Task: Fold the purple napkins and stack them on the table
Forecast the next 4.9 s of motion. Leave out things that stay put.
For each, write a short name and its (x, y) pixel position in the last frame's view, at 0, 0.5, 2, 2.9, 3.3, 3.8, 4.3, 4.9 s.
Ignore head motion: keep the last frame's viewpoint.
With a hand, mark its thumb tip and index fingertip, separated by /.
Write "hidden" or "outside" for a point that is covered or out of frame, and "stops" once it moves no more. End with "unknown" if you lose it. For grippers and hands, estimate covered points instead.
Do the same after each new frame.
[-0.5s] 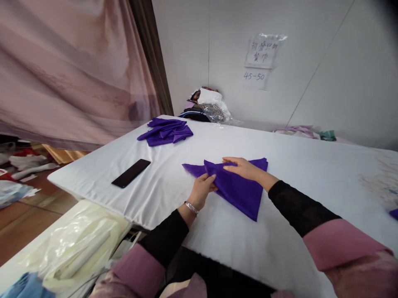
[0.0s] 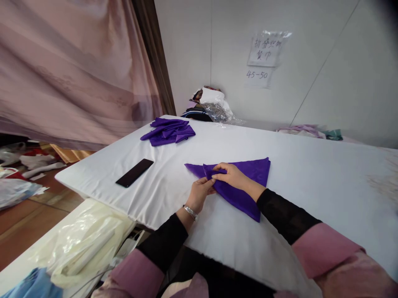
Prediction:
purple napkin: (243, 182) (241, 181) (232, 179) (231, 178) (231, 179) (233, 184) stops
left hand: (217, 179)/(216, 182) (209, 173)/(211, 177) (196, 163)/(194, 163) (195, 162)/(193, 162) (195, 163)/(192, 164) (198, 163)/(195, 163) (219, 167)/(219, 165) (219, 168)/(218, 164)
right hand: (213, 176)/(213, 172) (213, 178)/(212, 179) (262, 165)/(257, 161) (267, 163)/(259, 154) (268, 162)/(261, 156) (270, 166)/(266, 162) (253, 172)/(251, 171) (251, 167)/(252, 169)

